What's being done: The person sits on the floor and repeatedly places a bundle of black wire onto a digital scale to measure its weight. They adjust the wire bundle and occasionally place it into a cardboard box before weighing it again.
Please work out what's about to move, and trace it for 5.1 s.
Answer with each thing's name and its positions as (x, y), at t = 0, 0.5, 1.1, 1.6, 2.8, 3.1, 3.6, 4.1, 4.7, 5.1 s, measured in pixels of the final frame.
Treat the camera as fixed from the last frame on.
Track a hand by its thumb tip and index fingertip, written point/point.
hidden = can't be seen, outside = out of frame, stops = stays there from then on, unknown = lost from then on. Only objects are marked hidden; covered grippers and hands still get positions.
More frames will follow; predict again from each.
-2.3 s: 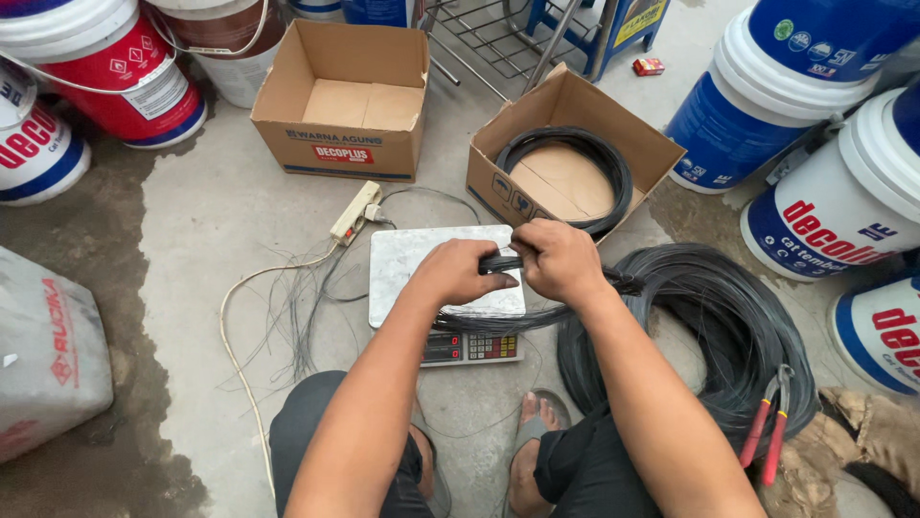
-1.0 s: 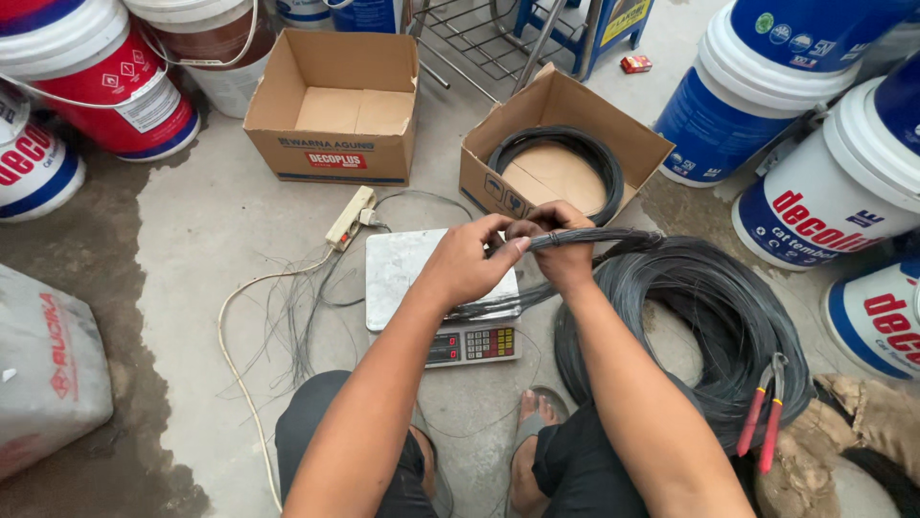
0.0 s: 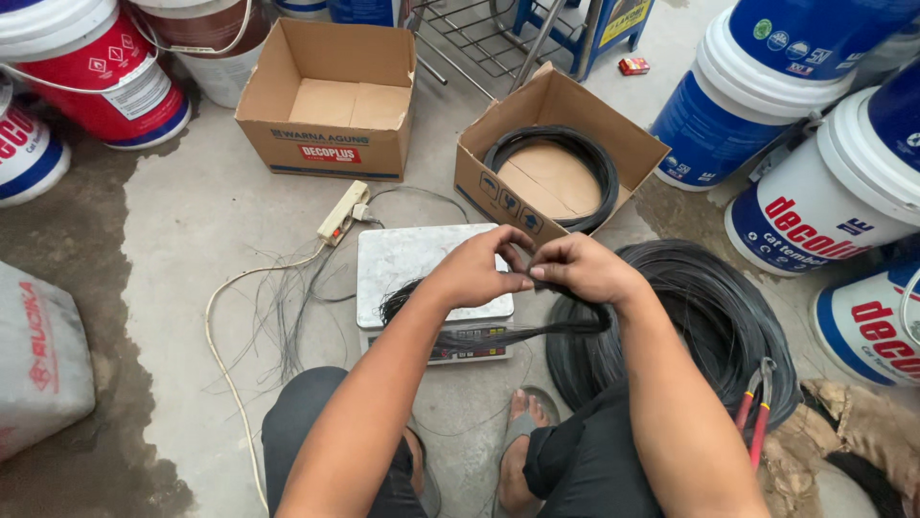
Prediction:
small black wire coil: (500, 302) (487, 305) (523, 259) (538, 296) (487, 294) (478, 299) stops
left hand: (525, 287)/(531, 249) (507, 278)/(489, 286) (515, 231)/(495, 265) (524, 248)/(522, 241) (525, 271)/(516, 253) (520, 276)/(501, 257) (497, 274)/(506, 257) (496, 280)/(503, 258) stops
right hand: (535, 270)/(529, 276) (520, 263)/(532, 269) (504, 251)/(504, 263) (510, 247)/(518, 221) (519, 294)/(527, 279) (521, 286)/(506, 257) (512, 285)/(502, 262) (509, 290)/(504, 250) (508, 290)/(494, 256) (534, 267)/(524, 260)

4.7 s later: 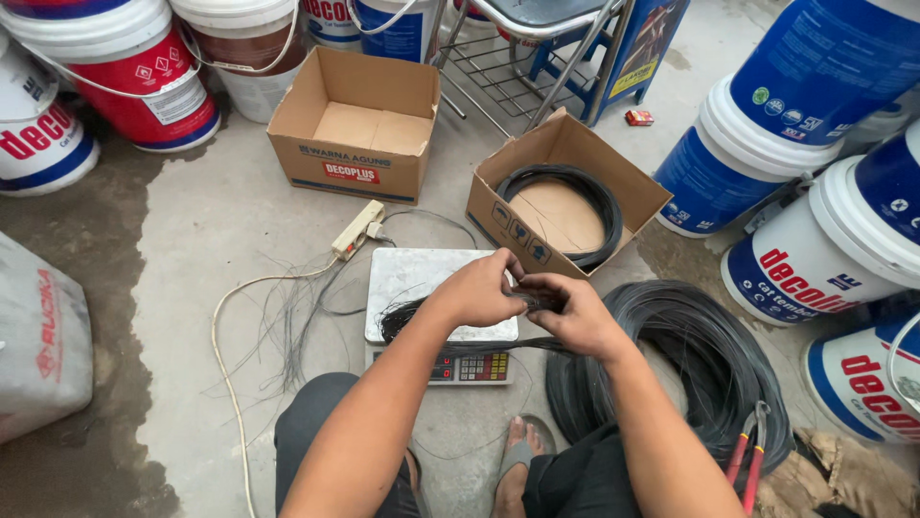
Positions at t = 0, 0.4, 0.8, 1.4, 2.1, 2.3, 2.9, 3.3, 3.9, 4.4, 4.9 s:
small black wire coil: (492, 319) (496, 319) (496, 327) (488, 323) (485, 319) (493, 324) (479, 318) (494, 295) (514, 274) (518, 290) (511, 281)
left hand: (523, 306)/(519, 281) (525, 304)/(521, 280) (523, 303)/(520, 280) (527, 301)/(521, 278) (515, 299)/(516, 273) (520, 301)/(519, 275) (517, 299)/(512, 275) (505, 281)/(491, 253) (438, 267)/(438, 220) (527, 288)/(518, 271) (483, 259)/(473, 254)
right hand: (526, 313)/(514, 281) (552, 294)/(543, 286) (533, 320)/(538, 291) (518, 311)/(515, 290) (529, 312)/(532, 287) (527, 305)/(527, 282) (513, 308)/(517, 272) (553, 305)/(573, 237) (624, 248)/(616, 259) (531, 268)/(538, 243) (570, 277)/(584, 244)

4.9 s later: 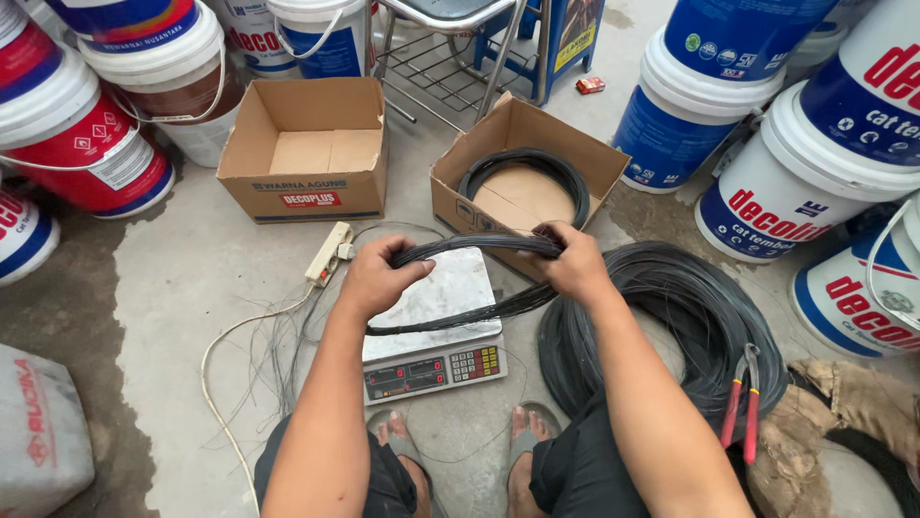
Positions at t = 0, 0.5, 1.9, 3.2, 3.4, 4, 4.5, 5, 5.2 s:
small black wire coil: (467, 281) (484, 311) (460, 302) (458, 271) (466, 272) (450, 271) (459, 284) (465, 291) (471, 289)
left hand: (430, 267)/(421, 262) (455, 263)/(434, 246) (439, 289)/(429, 283) (465, 275)/(447, 268) (470, 281)/(457, 266) (451, 266)/(439, 259) (477, 283)/(476, 276) (486, 295)/(481, 261) (488, 291)/(484, 274)
right hand: (527, 264)/(535, 229) (507, 280)/(508, 263) (499, 304)/(497, 230) (490, 288)/(491, 285) (500, 296)/(493, 293) (505, 296)/(489, 298) (487, 266)/(492, 265) (484, 250)/(485, 250) (486, 259)/(487, 259)

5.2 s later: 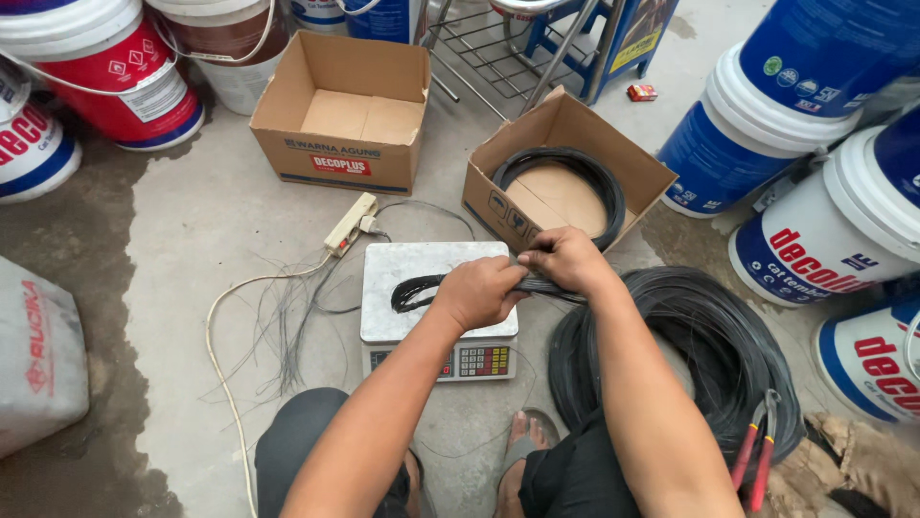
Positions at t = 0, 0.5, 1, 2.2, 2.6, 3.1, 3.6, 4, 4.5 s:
small black wire coil: (503, 288) (506, 276) (506, 277) (513, 275) (504, 271) (500, 290) (509, 277) (502, 268) (496, 282)
left hand: (523, 294)/(520, 275) (521, 276)/(505, 272) (519, 273)/(517, 271) (531, 276)/(525, 265) (525, 271)/(522, 261) (535, 300)/(531, 263) (534, 278)/(527, 267) (514, 277)/(512, 249) (500, 297)/(523, 250)
right hand: (523, 259)/(524, 259) (521, 314)/(537, 285) (523, 292)/(522, 294) (540, 312)/(545, 298) (540, 282)/(540, 289) (535, 258)/(536, 257) (580, 265)/(577, 248) (565, 289)/(571, 227) (539, 282)/(526, 257)

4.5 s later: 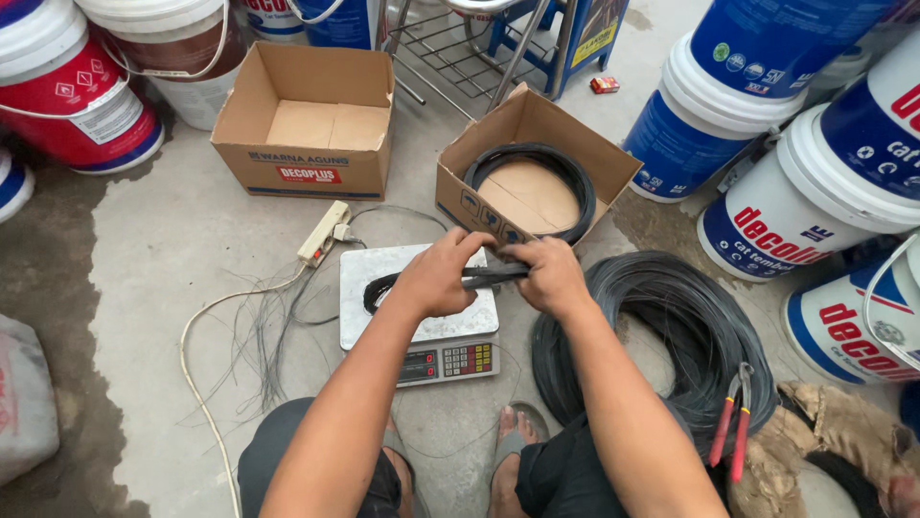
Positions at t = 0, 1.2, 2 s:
small black wire coil: (467, 281) (440, 273) (473, 301)
left hand: (472, 296)/(491, 247) (475, 284)/(465, 252) (437, 272)/(423, 258)
right hand: (511, 277)/(497, 254) (499, 273)/(496, 244) (514, 254)/(525, 245)

